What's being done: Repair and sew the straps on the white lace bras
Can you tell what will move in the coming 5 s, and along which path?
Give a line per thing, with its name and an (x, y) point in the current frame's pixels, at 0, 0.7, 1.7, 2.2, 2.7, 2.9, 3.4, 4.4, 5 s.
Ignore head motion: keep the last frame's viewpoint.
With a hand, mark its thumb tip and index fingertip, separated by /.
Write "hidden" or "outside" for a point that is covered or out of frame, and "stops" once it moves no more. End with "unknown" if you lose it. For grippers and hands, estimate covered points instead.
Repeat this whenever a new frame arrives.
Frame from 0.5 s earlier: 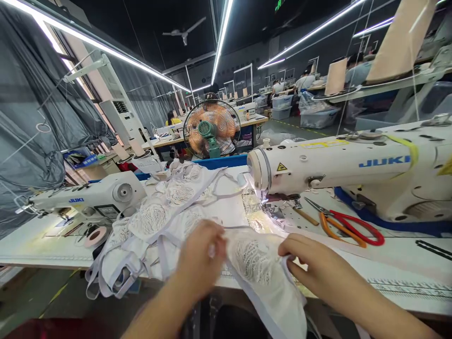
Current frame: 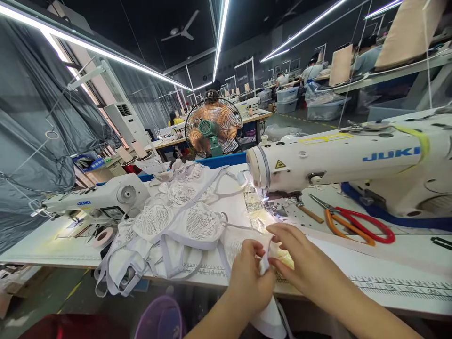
white lace bra: (237, 254) (233, 281) (246, 269) (258, 285) (263, 286) (263, 286) (258, 284) (257, 286) (260, 288)
left hand: (267, 267)/(262, 250) (232, 248)/(237, 249) (249, 231)/(250, 223) (267, 282)/(260, 264) (265, 281)/(262, 264) (264, 281)/(261, 266) (258, 251)/(255, 252) (256, 251)/(255, 254) (257, 255)/(254, 252)
right hand: (280, 252)/(268, 232) (290, 266)/(304, 302) (267, 236)/(265, 238) (269, 246)/(264, 247) (268, 243)/(266, 248) (269, 243)/(268, 248) (269, 243)/(271, 252) stops

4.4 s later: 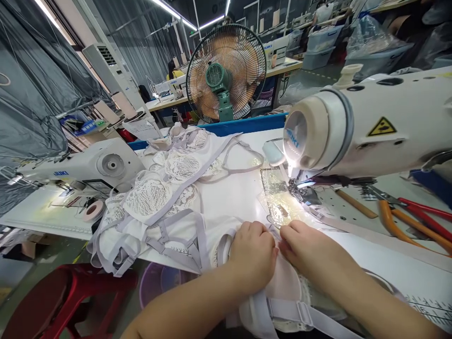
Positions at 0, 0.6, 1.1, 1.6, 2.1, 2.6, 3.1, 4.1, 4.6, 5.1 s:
white lace bra: (272, 287) (275, 290) (274, 292) (271, 290) (271, 290) (270, 289) (261, 274) (262, 264) (245, 266) (246, 261)
left hand: (274, 246)/(271, 248) (275, 251)/(270, 246) (269, 253)/(270, 256) (274, 251)/(272, 251) (272, 252)/(276, 247) (273, 251)/(281, 242) (327, 294)/(316, 259) (327, 317)/(330, 279) (329, 323)/(325, 280) (327, 319)/(326, 279)

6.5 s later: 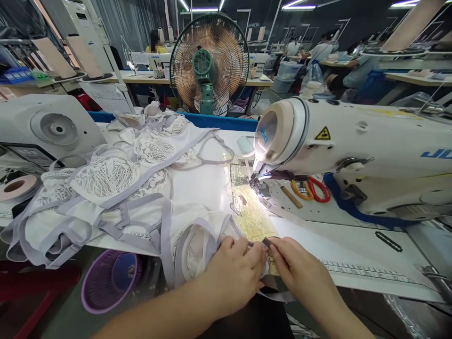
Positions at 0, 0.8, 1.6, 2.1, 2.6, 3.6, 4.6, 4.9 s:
small metal razor blade: (267, 242) (266, 240) (276, 247) (265, 244) (263, 244) (277, 244) (264, 243) (264, 243)
right hand: (274, 246)/(267, 243) (274, 246)/(265, 242) (285, 254)/(275, 250) (273, 252)/(267, 249) (272, 250)/(266, 248) (280, 257)/(273, 258) (273, 250)/(267, 250) (273, 249)/(268, 253)

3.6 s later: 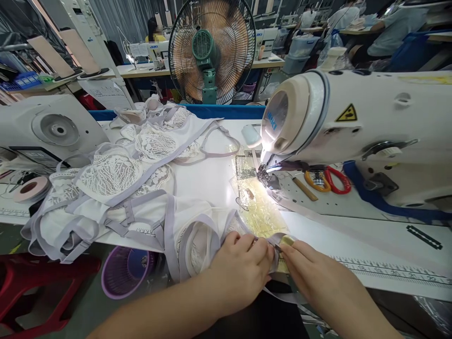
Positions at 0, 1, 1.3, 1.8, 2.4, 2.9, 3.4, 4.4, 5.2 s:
small metal razor blade: (287, 241) (272, 240) (272, 240) (276, 244) (275, 243) (288, 241) (292, 247) (273, 238) (270, 237)
left hand: (272, 276)/(273, 247) (273, 279)/(273, 249) (273, 280)/(274, 248) (273, 277)/(273, 249) (273, 275)/(273, 247) (274, 277)/(275, 248) (272, 280)/(275, 250) (282, 286)/(273, 245) (278, 283)/(274, 245)
right hand: (290, 256)/(282, 256) (282, 248)/(275, 247) (282, 247)/(277, 250) (289, 253)/(284, 261) (289, 252)/(283, 258) (296, 257)/(285, 257) (299, 255)/(294, 255) (283, 243)/(276, 243) (279, 244)/(275, 250)

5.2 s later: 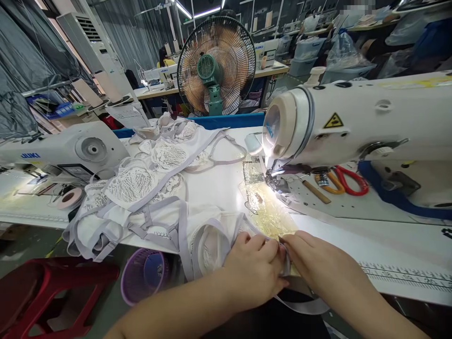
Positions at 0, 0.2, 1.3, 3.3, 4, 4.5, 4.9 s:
white lace bra: (225, 249) (224, 249) (223, 248) (238, 251) (240, 248) stops
wooden-handled awl: (316, 192) (316, 192) (316, 192) (324, 213) (294, 218) (281, 227) (271, 234)
small metal razor blade: (282, 240) (281, 240) (306, 238) (344, 242) stops
left hand: (292, 285)/(285, 248) (292, 284)/(285, 248) (291, 281)/(285, 252) (256, 218)/(266, 218) (275, 222)/(267, 225) (271, 218)/(263, 213) (271, 217)/(262, 214)
right hand: (290, 247)/(288, 253) (291, 248)/(288, 254) (314, 246)/(302, 235) (316, 204)/(315, 215) (282, 211)/(282, 220) unknown

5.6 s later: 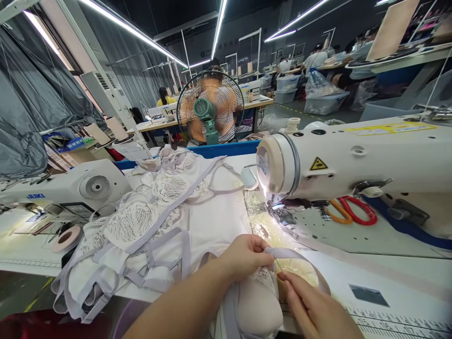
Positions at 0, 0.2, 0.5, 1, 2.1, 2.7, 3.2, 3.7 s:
wooden-handled awl: (284, 279) (293, 276) (286, 278) (286, 279) (287, 281) (286, 280) (304, 270) (295, 264)
left hand: (277, 262)/(273, 259) (276, 262)/(272, 258) (276, 263)/(273, 259) (277, 263)/(273, 259) (275, 263)/(273, 260) (273, 262)/(272, 260) (274, 266)/(274, 264) (277, 270)/(276, 269)
right hand: (287, 285)/(276, 281) (292, 283)/(281, 275) (289, 284)/(286, 295) (287, 285)/(285, 295) (289, 286)/(287, 298) (287, 285)/(284, 294) (300, 278)/(290, 262) (284, 267)/(283, 269)

